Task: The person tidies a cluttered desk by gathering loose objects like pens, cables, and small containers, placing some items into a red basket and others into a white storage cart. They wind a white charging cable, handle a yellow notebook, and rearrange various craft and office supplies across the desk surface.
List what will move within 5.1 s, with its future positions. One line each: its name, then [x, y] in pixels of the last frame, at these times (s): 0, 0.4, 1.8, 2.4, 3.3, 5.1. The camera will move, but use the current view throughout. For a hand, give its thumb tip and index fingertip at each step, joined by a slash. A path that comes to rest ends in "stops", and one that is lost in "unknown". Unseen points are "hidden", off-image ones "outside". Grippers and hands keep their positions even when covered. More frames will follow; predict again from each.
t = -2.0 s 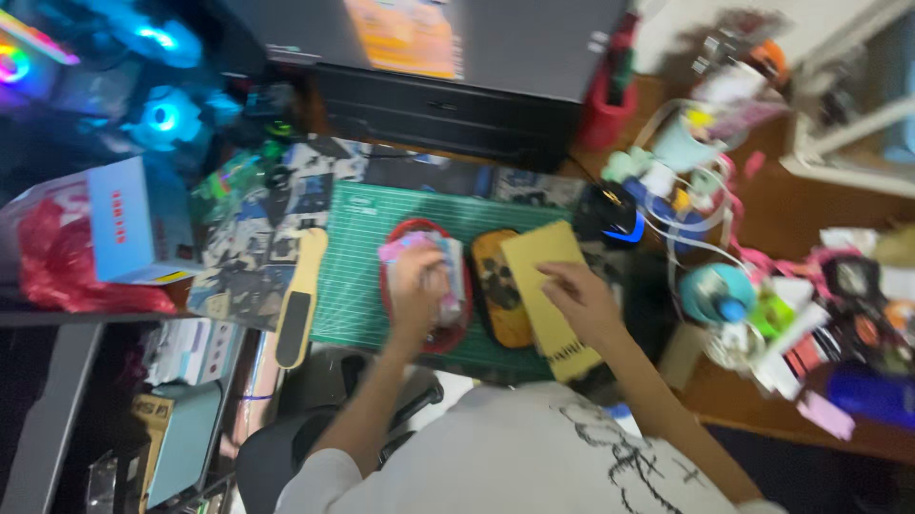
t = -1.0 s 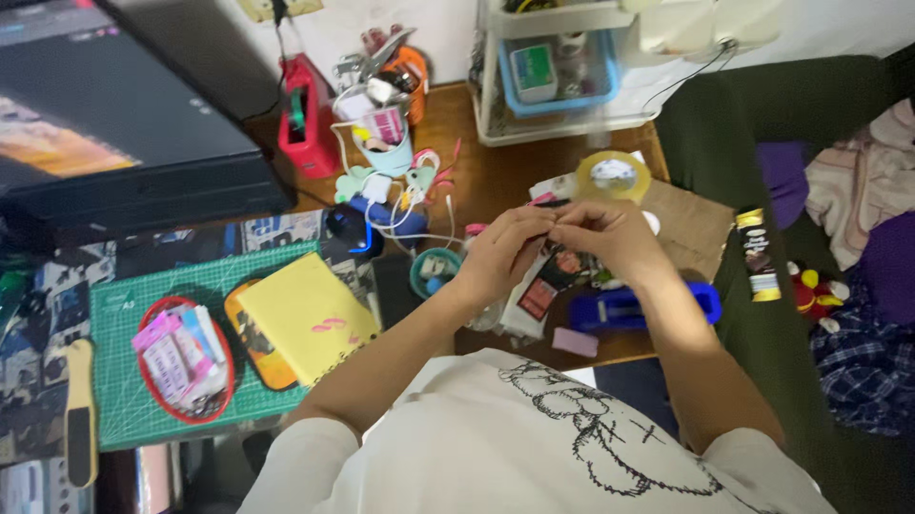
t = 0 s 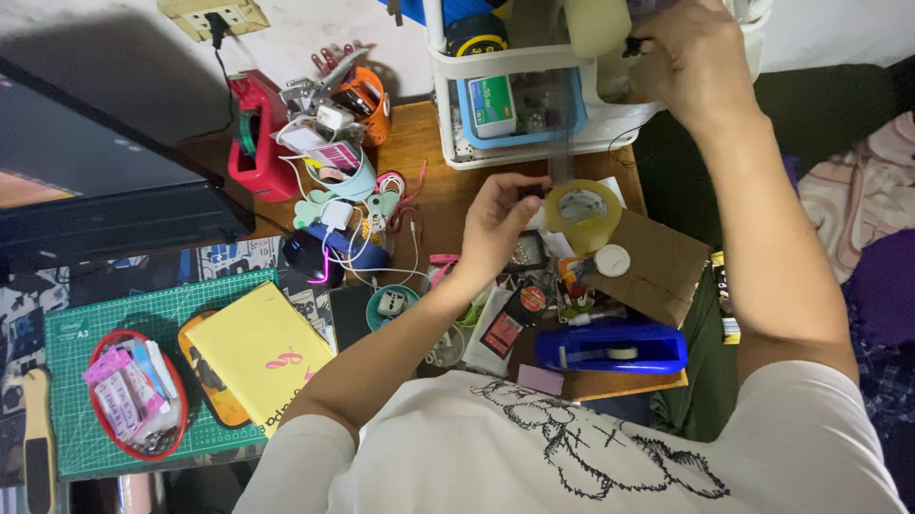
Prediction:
small black square box: [526, 250] [526, 250] [526, 250] [516, 252] [621, 205] [546, 102]
pink lanyard strap: [443, 263] [443, 263] [485, 252] [482, 252] hidden [514, 255]
black binder clip: [533, 190] [541, 166] hidden hidden hidden [732, 39]
left hand: [534, 202]/[532, 180] [533, 178]/[535, 166] [460, 263]/[458, 243] [501, 261]/[497, 246] [594, 145]/[602, 142] [492, 266]/[494, 224]
right hand: [657, 53]/[641, 37] [576, 180]/[582, 141] [709, 155]/[724, 153] [525, 278]/[516, 228] [655, 209]/[647, 198] outside

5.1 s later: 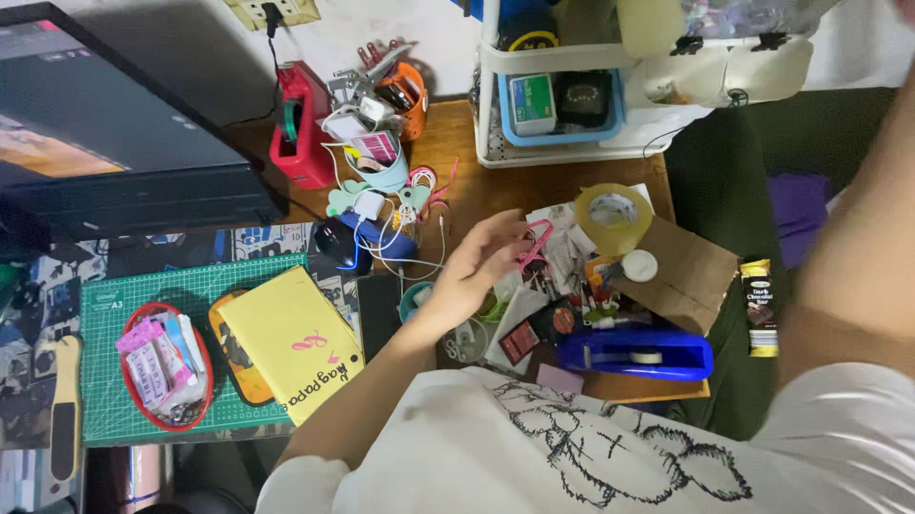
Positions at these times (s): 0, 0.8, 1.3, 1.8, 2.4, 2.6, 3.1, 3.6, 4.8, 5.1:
roll of clear packing tape: [613, 217] [613, 217] [613, 217] [598, 201] [437, 324] [390, 349] [341, 382] [370, 366] [392, 329] [394, 329]
pink lanyard strap: [535, 243] [501, 248] [511, 231] [485, 262] stops
left hand: [510, 254]/[515, 214] [448, 276]/[450, 248] [467, 252]/[467, 231] [540, 245]/[547, 208] [434, 336]/[418, 311] [364, 352]/[378, 339] [321, 395]/[332, 379] [349, 374]/[353, 357] [370, 337]/[374, 319] [369, 337]/[375, 319]

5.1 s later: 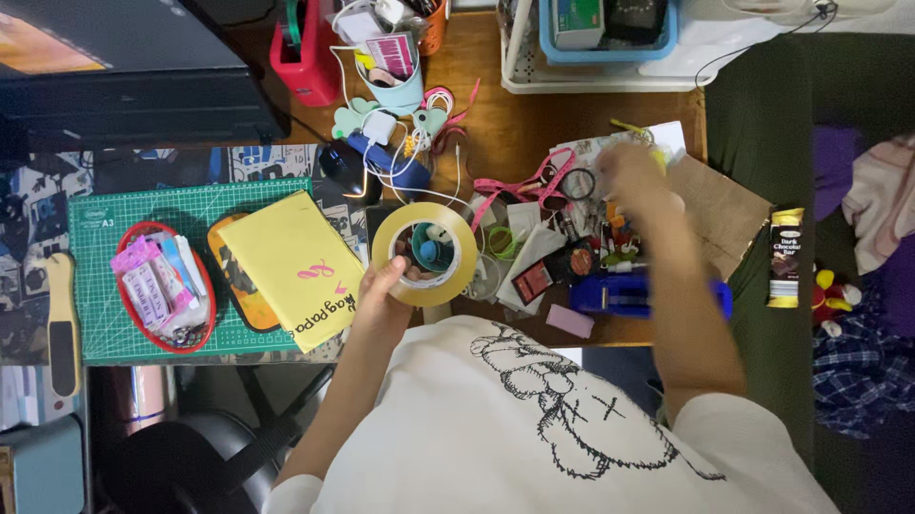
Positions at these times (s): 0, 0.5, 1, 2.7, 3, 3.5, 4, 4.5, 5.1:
roll of clear packing tape: [425, 253] [425, 247] [425, 249] [471, 263] [470, 269] [472, 263] [487, 257] [490, 263] [481, 284]
small yellow clip: [628, 127] [628, 127] [628, 127] [628, 127] [628, 127] [639, 91] hidden hidden hidden
left hand: [397, 262]/[401, 244] [396, 255]/[400, 238] [397, 259]/[399, 243] [460, 270]/[448, 247] [461, 274]/[447, 251] [460, 276]/[447, 256] [474, 267]/[460, 243] [481, 272]/[467, 248] [475, 281]/[464, 257]
right hand: [616, 169]/[614, 157] [749, 100]/[746, 106] [646, 147]/[659, 139] [810, 65]/[905, 0] [675, 140]/[669, 129] [631, 117]/[635, 112] unknown

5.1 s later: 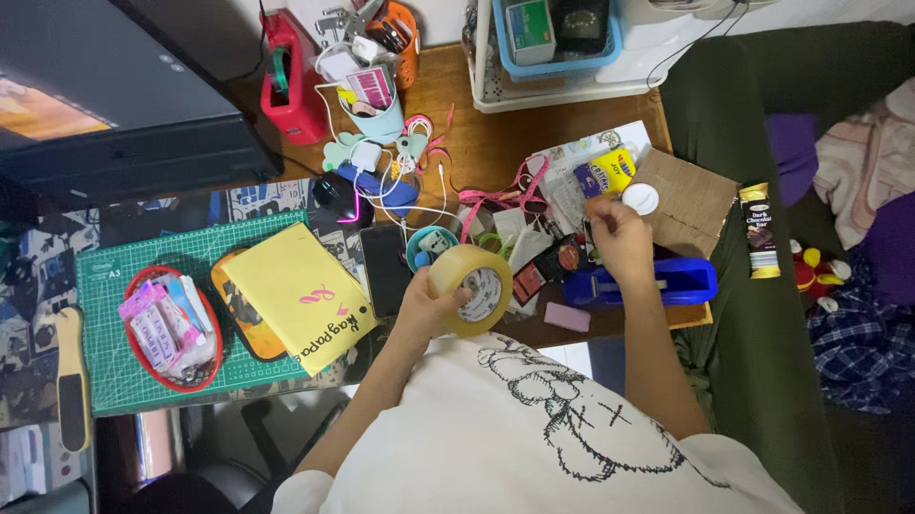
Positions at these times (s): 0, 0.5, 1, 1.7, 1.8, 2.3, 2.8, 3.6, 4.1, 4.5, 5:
roll of clear packing tape: [470, 290] [469, 304] [492, 316] [496, 300] [496, 300] [496, 300] [496, 300] [493, 298] [536, 255] [541, 268] [545, 288]
yellow and purple crayon box: [605, 173] [605, 173] [608, 185] [527, 213] [524, 216] [518, 219] [504, 236] [539, 241] stops
clear phone case: [566, 200] [566, 200] [566, 200] [520, 227] [519, 227] [510, 218] [492, 250] [373, 281] [365, 289] stops
cardboard tube: hidden hidden hidden hidden hidden hidden hidden [439, 315] [439, 315] [426, 300] [430, 305]
left hand: [467, 292]/[455, 272] [473, 306]/[455, 281] [491, 318]/[479, 286] [495, 227]/[485, 221] [500, 212]/[497, 212] [505, 222]/[510, 209] [468, 230]/[495, 216] [360, 298]/[348, 284] [353, 308]/[323, 286] [442, 321]/[450, 302] [469, 336]/[468, 325]
right hand: [595, 219]/[596, 210] [593, 252]/[596, 237] [578, 214]/[582, 209] [525, 260]/[532, 256] [523, 267]/[530, 263] [523, 262]/[529, 196] [509, 281]/[518, 192] [504, 288]/[495, 260] [545, 244]/[539, 222] [548, 253]/[534, 232] [550, 277]/[528, 254]

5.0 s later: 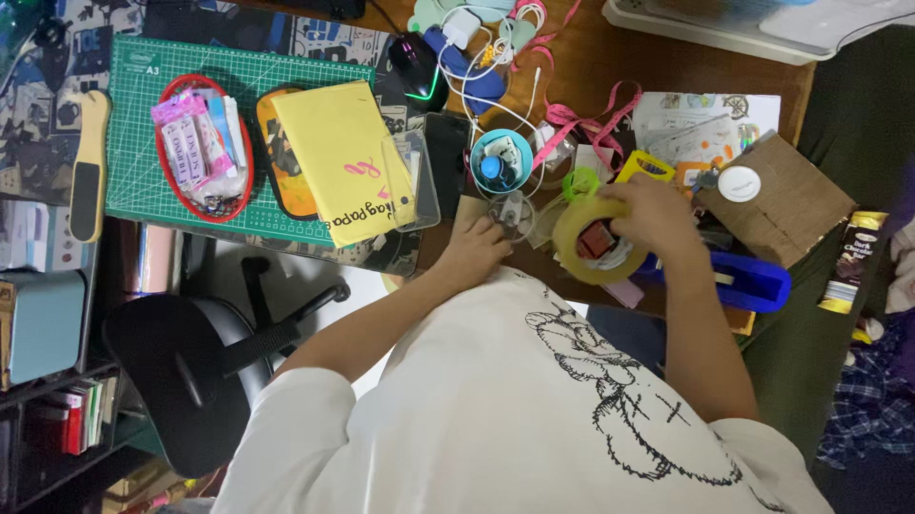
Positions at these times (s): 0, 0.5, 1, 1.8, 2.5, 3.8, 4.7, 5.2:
roll of clear packing tape: [600, 238] [560, 261] [566, 268] stops
teal cup of small items: [500, 160] [500, 160] [500, 160] [587, 65] [568, 78] stops
white charger with cable: [460, 26] [460, 26] [460, 26] [460, 26] [465, 36] [566, 19] [506, 107] [504, 103]
cardboard tube: [470, 217] [462, 206] [461, 201] [472, 237] stops
left hand: [504, 261]/[507, 250] [507, 240]/[505, 196] [508, 247]/[504, 209] [473, 177]/[476, 154] [480, 76]/[477, 60] [476, 102]/[477, 71] [444, 49]/outside [496, 150]/[496, 116]
right hand: [617, 227]/[602, 196] [565, 250]/[547, 225] [529, 219]/[530, 192] [615, 71]/[618, 69] [591, 55]/[587, 56] [519, 40]/outside [465, 149]/[452, 93] [483, 132]/[471, 18]

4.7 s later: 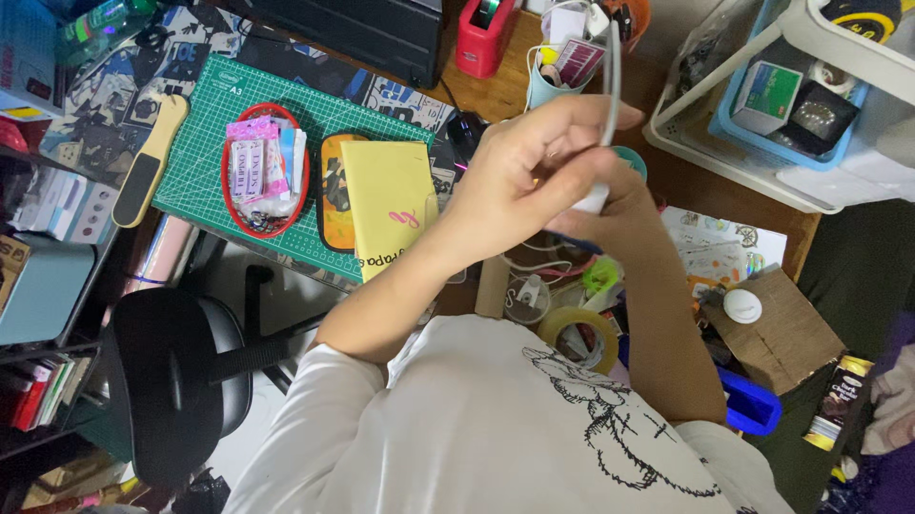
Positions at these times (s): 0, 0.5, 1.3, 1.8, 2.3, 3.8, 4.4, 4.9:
white charger with cable: [589, 196] [587, 194] [564, 195] [488, 216] [454, 228] [432, 258] [438, 206] [445, 176]
left hand: [598, 161]/[618, 124] [567, 225]/[573, 198] [536, 204]/[553, 179] [500, 221]/[482, 172] [451, 194]/[452, 184] [464, 210]/[472, 226] [422, 162]/[451, 141] [491, 194]/[473, 145]
right hand: [554, 223]/[554, 177] [590, 218]/[603, 135] [554, 215]/[559, 153] [482, 234]/[502, 170] [463, 237]/[453, 187] [473, 235]/[466, 221] [470, 229]/[464, 215] [471, 254]/[468, 230]

